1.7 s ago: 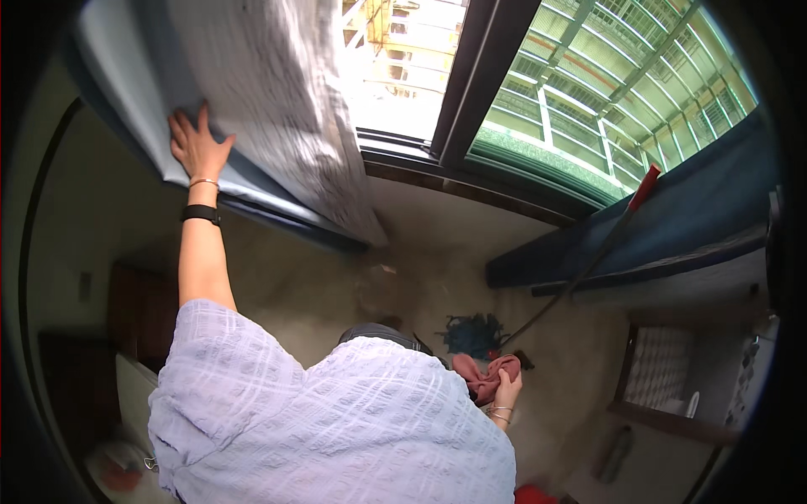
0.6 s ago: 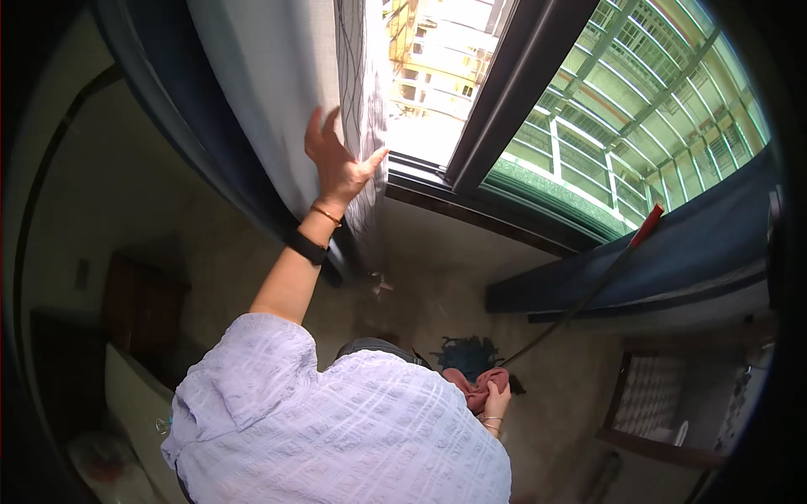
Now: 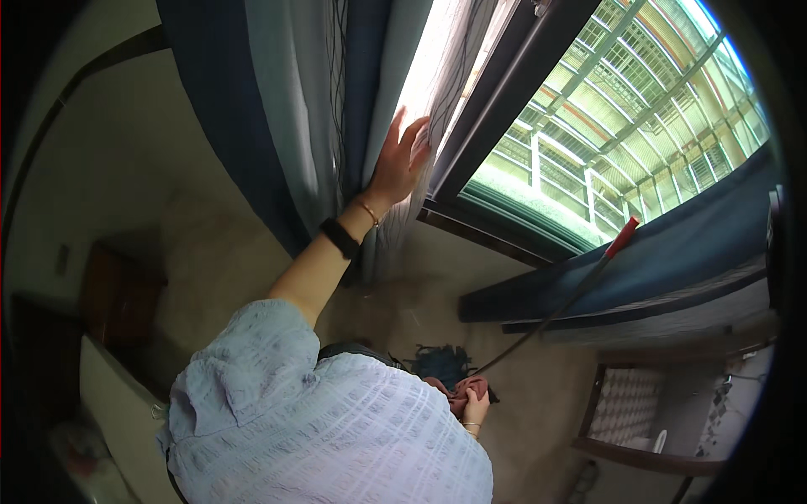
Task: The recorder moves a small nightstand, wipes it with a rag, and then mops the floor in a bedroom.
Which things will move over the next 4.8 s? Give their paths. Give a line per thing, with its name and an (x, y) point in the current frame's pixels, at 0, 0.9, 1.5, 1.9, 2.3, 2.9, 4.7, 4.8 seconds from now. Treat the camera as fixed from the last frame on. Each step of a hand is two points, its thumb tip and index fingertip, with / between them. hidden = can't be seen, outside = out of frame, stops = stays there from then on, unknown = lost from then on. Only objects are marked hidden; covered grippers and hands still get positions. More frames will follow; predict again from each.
blue and gray curtain with white sheer layer: (334, 113) (277, 90) (253, 104) (306, 96) (331, 102) (319, 117) stops
pink cleaning rag: (463, 392) (471, 371) (454, 389) (449, 410) (443, 425) (469, 267) (200, 377) (194, 376)
blue string mop with red grip: (549, 318) (549, 318) (549, 318) (549, 318) (549, 318) (549, 318) (148, 466) (140, 462)
left hand: (433, 152)/(421, 118) (291, 126)/(218, 112) (339, 162)/(316, 135) (415, 189)/(415, 167) (453, 183)/(433, 141) (466, 311)/(477, 271) (216, 386)/(196, 368) (207, 382)/(187, 360)
right hand: (469, 388)/(477, 382) (474, 372)/(481, 362) (469, 383)/(477, 376) (465, 406)/(474, 402) (463, 417)/(473, 415) (493, 264)/(501, 250) unknown

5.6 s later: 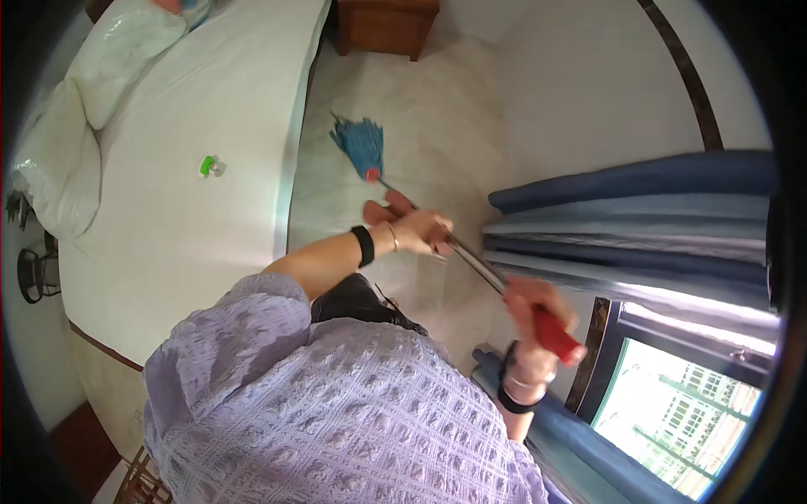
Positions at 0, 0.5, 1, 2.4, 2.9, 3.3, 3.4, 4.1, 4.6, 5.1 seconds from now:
pink cleaning rag: (388, 210) (461, 379) (506, 332) (443, 81) (508, 65) (538, 102) (527, 95) (490, 74) (485, 157) (457, 256)
blue string mop with red grip: (456, 246) (510, 424) (572, 372) (510, 16) (551, 9) (549, 32) (548, 26) (531, 40) (517, 150) (490, 260)
left hand: (434, 249)/(442, 239) (481, 402)/(489, 393) (542, 344)/(563, 328) (475, 84)/(477, 68) (502, 67)/(518, 55) (534, 96)/(541, 93) (532, 90)/(538, 87) (495, 74)/(500, 74) (470, 185)/(471, 185) (431, 293)/(439, 302)
right hand: (517, 300)/(519, 306) (589, 486)/(604, 467) unknown

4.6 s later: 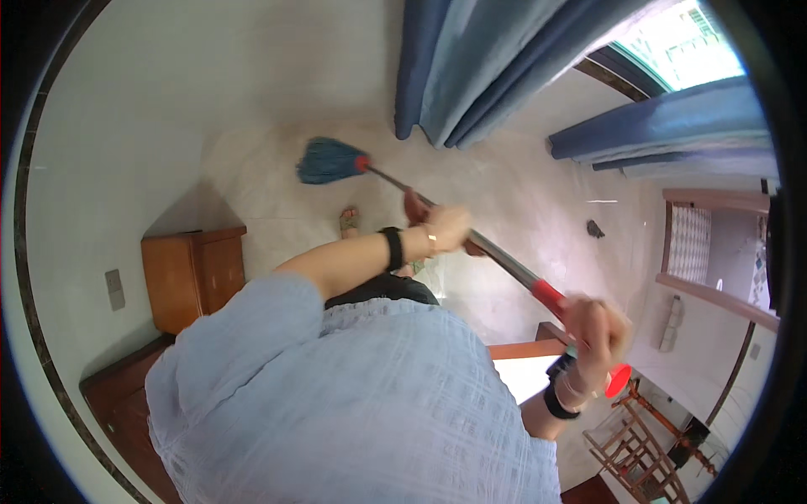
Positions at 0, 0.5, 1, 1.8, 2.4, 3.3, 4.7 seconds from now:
pink cleaning rag: (419, 210) (534, 264) (463, 289) (313, 180) (523, 284) (541, 285) (657, 325)
blue string mop with red grip: (460, 231) (579, 295) (457, 233) (288, 145) (545, 251) (575, 253) (674, 313)
left hand: (459, 236)/(457, 233) (568, 303)/(575, 296) (480, 290)/(493, 272) (312, 167)/(317, 149) (538, 285)/(542, 277) (543, 258)/(548, 245) (653, 319)/(660, 313)
right hand: (594, 307)/(576, 329) (607, 429)/(597, 425) unknown

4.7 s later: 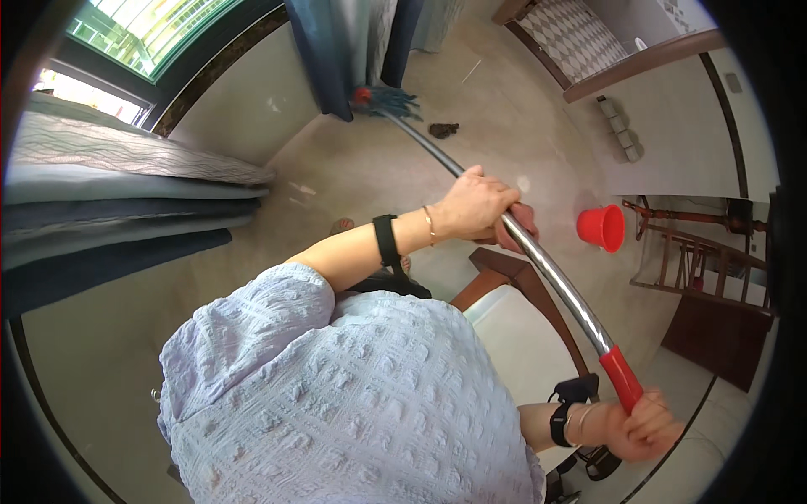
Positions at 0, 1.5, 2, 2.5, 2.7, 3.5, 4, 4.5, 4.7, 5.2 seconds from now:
pink cleaning rag: (514, 228) (565, 128) (530, 113) (484, 162) (504, 148) (607, 184) (533, 168) (411, 258) (447, 241) (613, 171)
blue string mop with red grip: (502, 214) (576, 94) (552, 93) (512, 145) (536, 142) (635, 160) (570, 156) (435, 262) (476, 247) (631, 175)
left hand: (501, 226)/(506, 208) (569, 130)/(571, 128) (551, 114)/(546, 109) (493, 161)/(483, 156) (511, 152)/(499, 147) (624, 179)/(626, 170) (564, 166)/(573, 151) (416, 249)/(410, 246) (458, 239)/(448, 232) (617, 175)/(617, 168)
right hand: (666, 438)/(649, 438) (652, 102)/(654, 116) (671, 108)/(673, 124) (607, 105)/(618, 117) (633, 125)/(644, 133) (707, 177)/(705, 182) (716, 146)/(711, 158) (528, 190)/(534, 199) (582, 176)/(589, 184) (741, 183)/(735, 168)

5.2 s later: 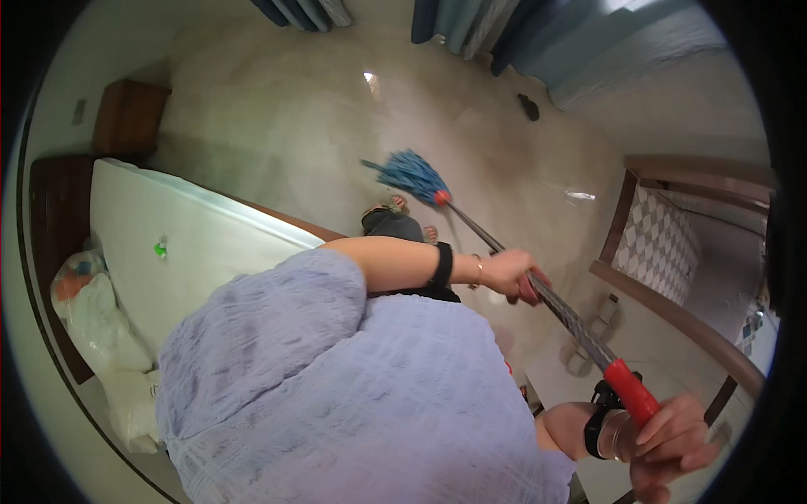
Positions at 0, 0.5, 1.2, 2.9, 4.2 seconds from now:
pink cleaning rag: (530, 287) (554, 277) (335, 149) (549, 315) (624, 220)
blue string mop with red grip: (527, 276) (596, 340) (336, 147) (589, 310) (647, 208)
left hand: (528, 296)/(537, 292) (577, 348)/(595, 339) (343, 156)/(347, 152) (568, 308)/(578, 293) (620, 218)/(630, 216)

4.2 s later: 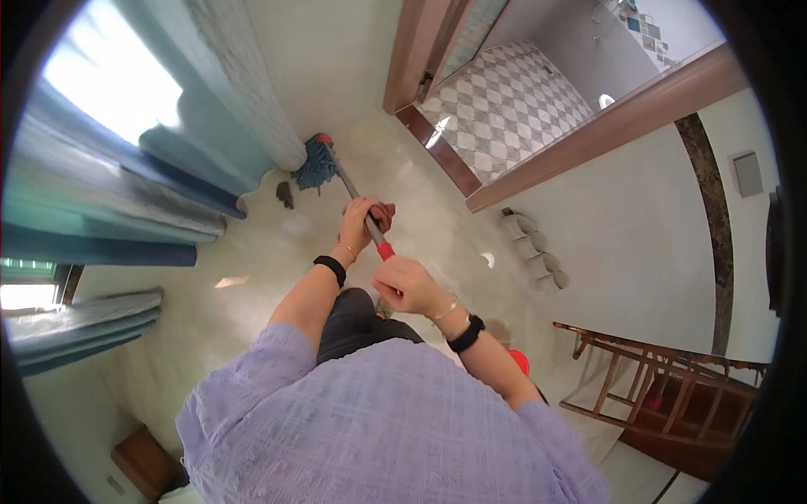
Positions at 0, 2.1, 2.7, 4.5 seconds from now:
pink cleaning rag: (381, 215) (406, 215) (456, 384) (559, 380)
blue string mop with red grip: (358, 204) (408, 190) (469, 382) (588, 403)
left hand: (377, 219)/(378, 207) (404, 217)/(405, 214) (457, 389)/(457, 388) (548, 401)/(559, 405)
right hand: (377, 284)/(381, 285) (415, 245)/(414, 256) (416, 447)/(415, 453) (599, 479)/(591, 480)

